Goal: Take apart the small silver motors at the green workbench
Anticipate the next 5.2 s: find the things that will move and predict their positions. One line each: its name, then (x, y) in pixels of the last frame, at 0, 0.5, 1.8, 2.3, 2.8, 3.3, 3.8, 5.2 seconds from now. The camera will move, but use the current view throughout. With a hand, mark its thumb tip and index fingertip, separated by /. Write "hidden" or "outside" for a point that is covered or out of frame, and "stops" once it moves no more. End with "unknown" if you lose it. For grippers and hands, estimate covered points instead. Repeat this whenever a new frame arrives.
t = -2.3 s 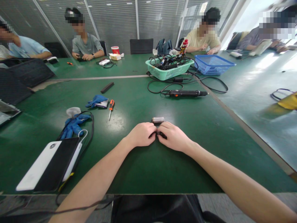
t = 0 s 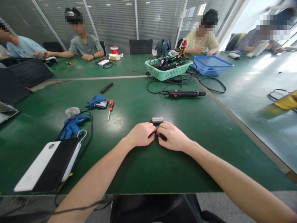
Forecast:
small silver motor: (162, 136) (164, 136) hidden (221, 114) (216, 114) (223, 117) stops
left hand: (154, 135)/(153, 136) (154, 135)/(154, 135) (153, 134)/(154, 134) (153, 134)/(155, 134) (153, 134)/(155, 134) (153, 133)/(154, 133) (147, 126)/(147, 126) (151, 128)/(153, 127)

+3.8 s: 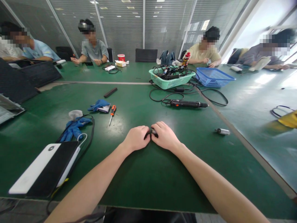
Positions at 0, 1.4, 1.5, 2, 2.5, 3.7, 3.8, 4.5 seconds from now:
small silver motor: (154, 131) (157, 135) stops
left hand: (148, 135)/(148, 135) (152, 138)/(154, 136) stops
right hand: (153, 134)/(151, 130) (157, 138)/(156, 135) stops

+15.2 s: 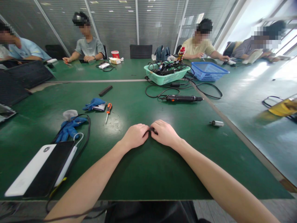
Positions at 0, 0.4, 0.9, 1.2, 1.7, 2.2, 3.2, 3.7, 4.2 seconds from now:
small silver motor: (154, 130) (154, 130) (154, 130) (154, 130) (154, 130) (163, 126) (201, 113) (198, 114) hidden
right hand: (153, 131)/(152, 131) (153, 131)/(152, 131) (153, 131)/(152, 131) (153, 131)/(152, 131) (153, 131)/(152, 131) (163, 126)/(162, 126) (197, 114)/(200, 114) (193, 115)/(197, 116) unknown

